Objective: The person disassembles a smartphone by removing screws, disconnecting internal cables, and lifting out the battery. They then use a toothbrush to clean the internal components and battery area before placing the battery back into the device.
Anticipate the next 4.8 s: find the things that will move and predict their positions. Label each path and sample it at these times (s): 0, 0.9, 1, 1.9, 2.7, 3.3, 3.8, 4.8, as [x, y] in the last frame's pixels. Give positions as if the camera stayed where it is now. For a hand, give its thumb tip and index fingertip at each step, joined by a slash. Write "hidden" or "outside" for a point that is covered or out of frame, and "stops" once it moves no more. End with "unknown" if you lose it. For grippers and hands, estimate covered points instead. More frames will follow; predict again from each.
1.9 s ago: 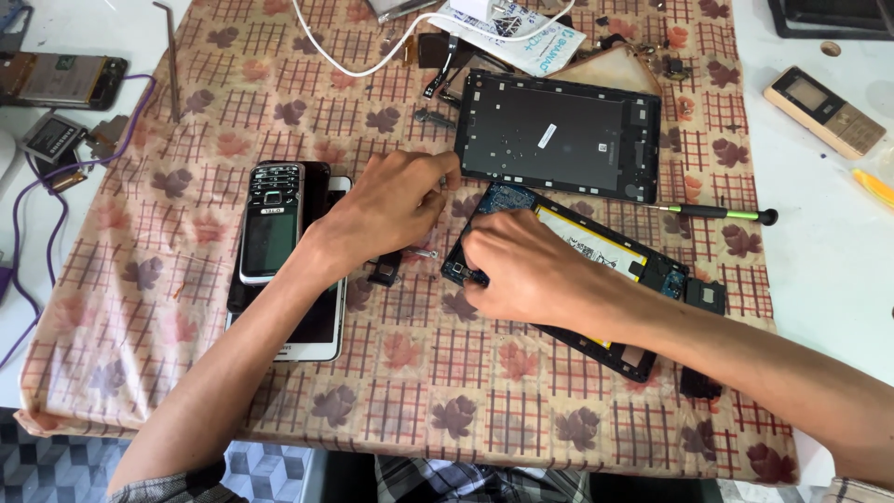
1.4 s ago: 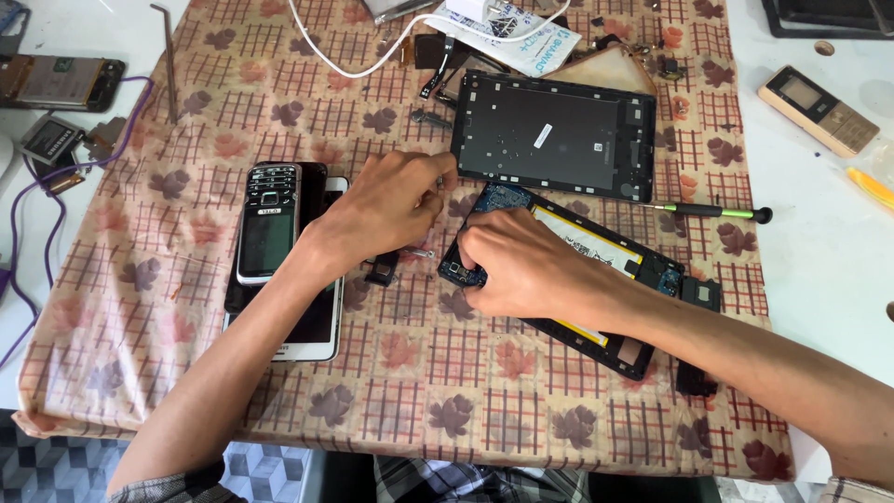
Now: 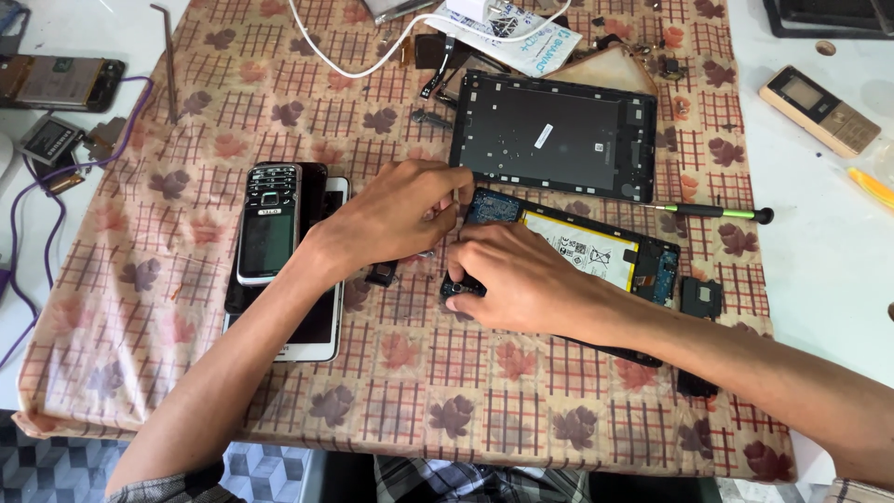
green and black screwdriver: [711, 211] [711, 211] [711, 211] [711, 211] [711, 211] [711, 211] [699, 235] [604, 187]
left hand: [448, 212]/[453, 203] [460, 217]/[461, 202] [462, 216]/[461, 200] [462, 214]/[463, 206] [481, 211]/[494, 172] [452, 195]/[473, 180] [446, 205]/[447, 202] [474, 265]/[463, 202]
right hand: [456, 305]/[469, 280] [459, 299]/[482, 292] [463, 305]/[488, 298] [507, 326]/[491, 276] [570, 358]/[540, 220] [590, 298]/[579, 235] [719, 255]/[713, 233] [611, 195]/[605, 187]

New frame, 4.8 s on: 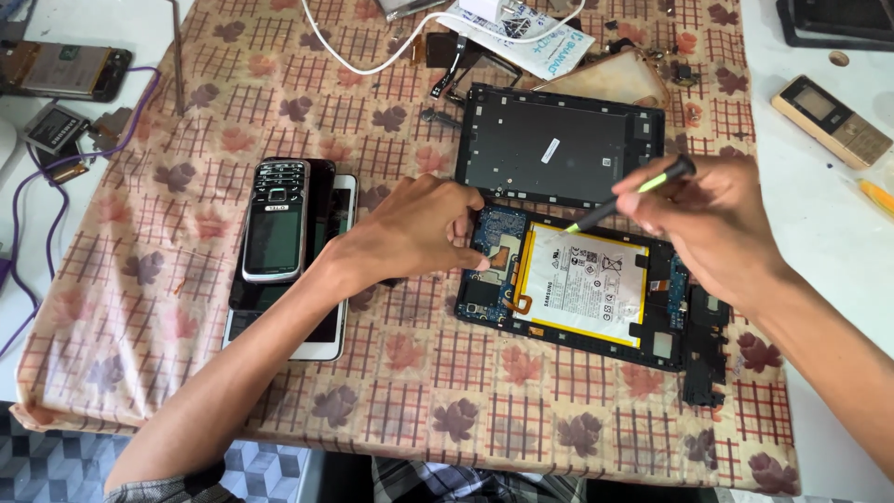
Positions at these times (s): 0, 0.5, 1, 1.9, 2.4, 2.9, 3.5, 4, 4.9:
green and black screwdriver: [623, 200] [578, 146] [570, 154] [591, 143] [533, 153] [506, 125] [490, 133] [470, 136] [508, 96]
left hand: [482, 269]/[471, 205] [483, 262]/[464, 223] [490, 215]/[485, 195] [499, 218]/[508, 205] [568, 361]/[607, 323] [578, 368]/[601, 319] stops
right hand: [624, 203]/[619, 195] [581, 130]/[577, 123] [564, 147]/[572, 144] [595, 122]/[598, 119] [541, 148]/[562, 86] [536, 149]/[562, 110] [523, 162]/[532, 117] [500, 175]/[497, 125] [520, 161]/[538, 87]

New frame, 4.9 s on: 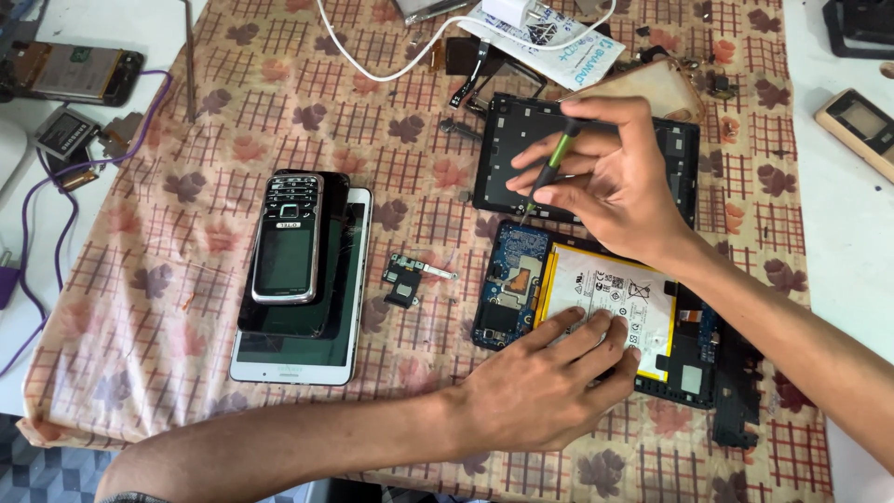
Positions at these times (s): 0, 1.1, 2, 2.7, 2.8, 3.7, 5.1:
green and black screwdriver: [552, 165] [638, 231] [593, 245] [575, 298] [575, 307] [563, 354] [561, 403]
left hand: [599, 405]/[622, 358] [476, 362]/[517, 226] [465, 358]/[518, 228] [466, 359]/[517, 235] [465, 358]/[515, 236] [450, 348]/[520, 233] [455, 353]/[525, 230]
right hand: [542, 184]/[566, 110] [616, 249]/[679, 166] [582, 259]/[624, 201] [569, 310]/[584, 263] [568, 320]/[570, 284] [559, 356]/[559, 352] [530, 409]/[537, 403]

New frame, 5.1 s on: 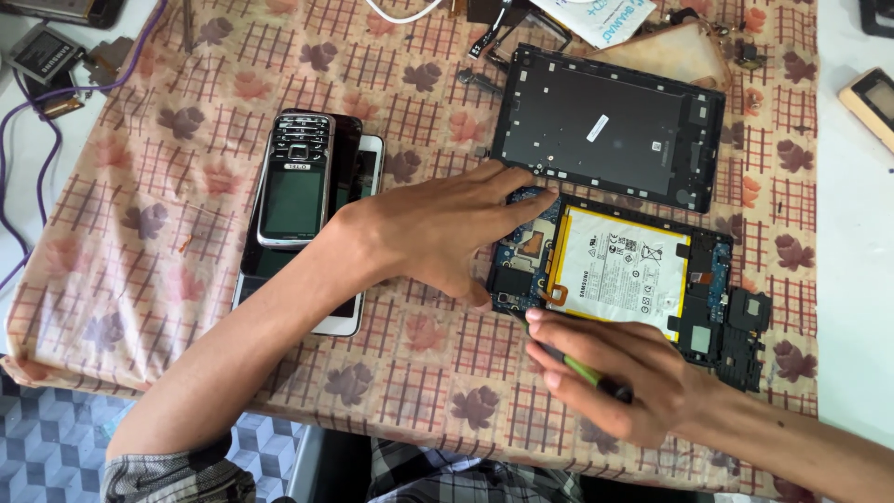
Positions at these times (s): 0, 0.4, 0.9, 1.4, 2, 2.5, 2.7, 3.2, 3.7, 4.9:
opened tablet with white battery: [610, 274] [611, 276] [618, 266] [622, 268] [628, 265] [629, 266] [629, 265] [628, 268] [614, 278] [611, 280]
green and black screwdriver: [573, 363] [568, 319] [590, 318] [614, 306] [627, 317] [655, 295] [664, 290] [675, 237] [666, 218] [651, 175]
left hand: [465, 311]/[546, 190] [468, 306]/[546, 195] [490, 281]/[539, 236] [472, 260]/[481, 268] [495, 256]/[493, 273] [499, 282]/[509, 269] [503, 284]/[503, 273] [495, 275]/[512, 268] [511, 240]/[542, 232] [553, 381]/[570, 296]
right hand: [540, 368]/[549, 362] [535, 324]/[566, 289] [553, 326]/[585, 297] [586, 312]/[631, 285] [579, 311]/[612, 286] [600, 302]/[650, 269] [612, 294]/[660, 261] [655, 238]/[701, 203] [648, 218]/[691, 177] [633, 181]/[668, 124]

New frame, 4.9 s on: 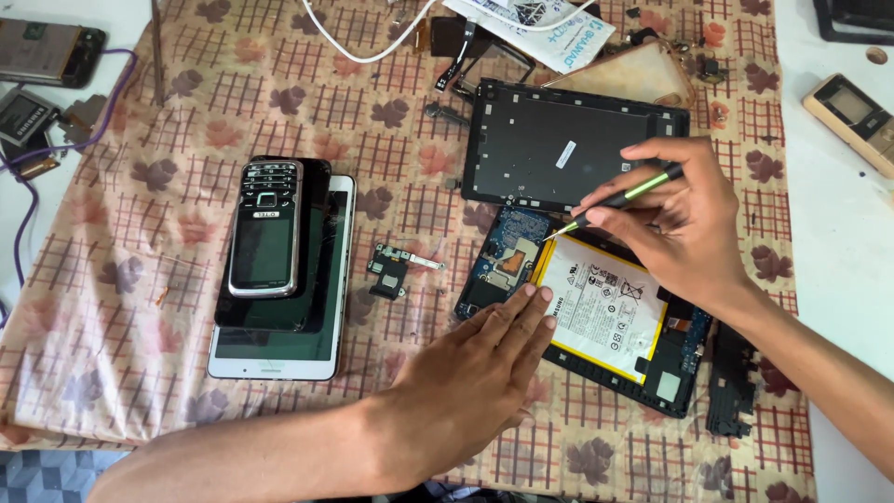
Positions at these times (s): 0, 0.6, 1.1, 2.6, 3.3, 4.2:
opened tablet with white battery: [587, 305] [587, 303] [581, 311] [581, 350] stops
green and black screwdriver: [617, 200] [611, 186] [610, 227] [625, 228] [611, 243] [609, 255]
left hand: [534, 411]/[548, 322] [538, 395]/[563, 324] [478, 335]/[493, 214] [437, 391]/[501, 245] [450, 386]/[510, 251] [451, 384]/[512, 251]
right hand: [601, 206]/[629, 151] [595, 191]/[624, 135] [597, 239]/[604, 177] [608, 239]/[644, 166] [597, 250]/[630, 206] [603, 259]/[638, 247]

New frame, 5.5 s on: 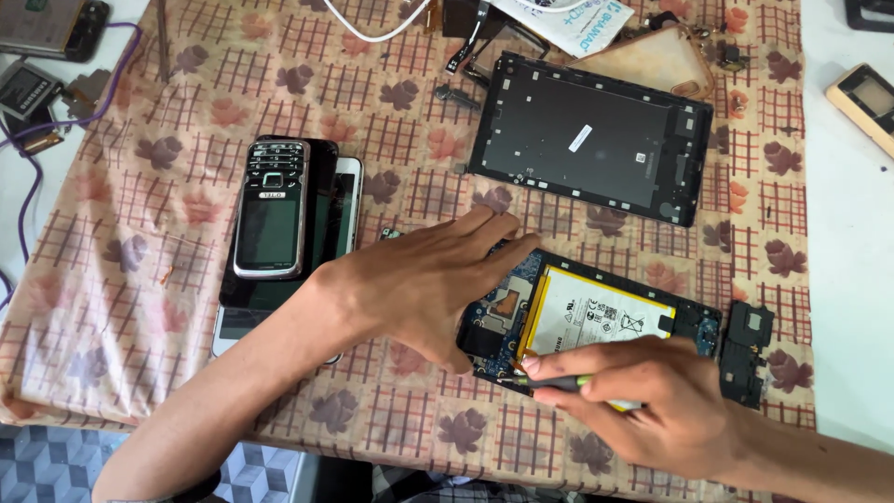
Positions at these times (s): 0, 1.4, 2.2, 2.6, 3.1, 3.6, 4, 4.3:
green and black screwdriver: [576, 383] [537, 423] [526, 419] [556, 424] [586, 292] [582, 238] [605, 216] [611, 209]
left hand: [447, 376]/[531, 236] [451, 379]/[527, 251] [454, 378]/[508, 249] [448, 378]/[539, 233] [446, 374]/[534, 228] [448, 371]/[535, 221] [445, 369]/[539, 222] [444, 370]/[543, 219]
right hand: [553, 387]/[591, 382] [540, 485]/[534, 423] [524, 495]/[521, 421] [555, 455]/[539, 422] [575, 303]/[609, 260] [573, 248]/[596, 194] [591, 222]/[621, 165] [598, 216]/[630, 165]

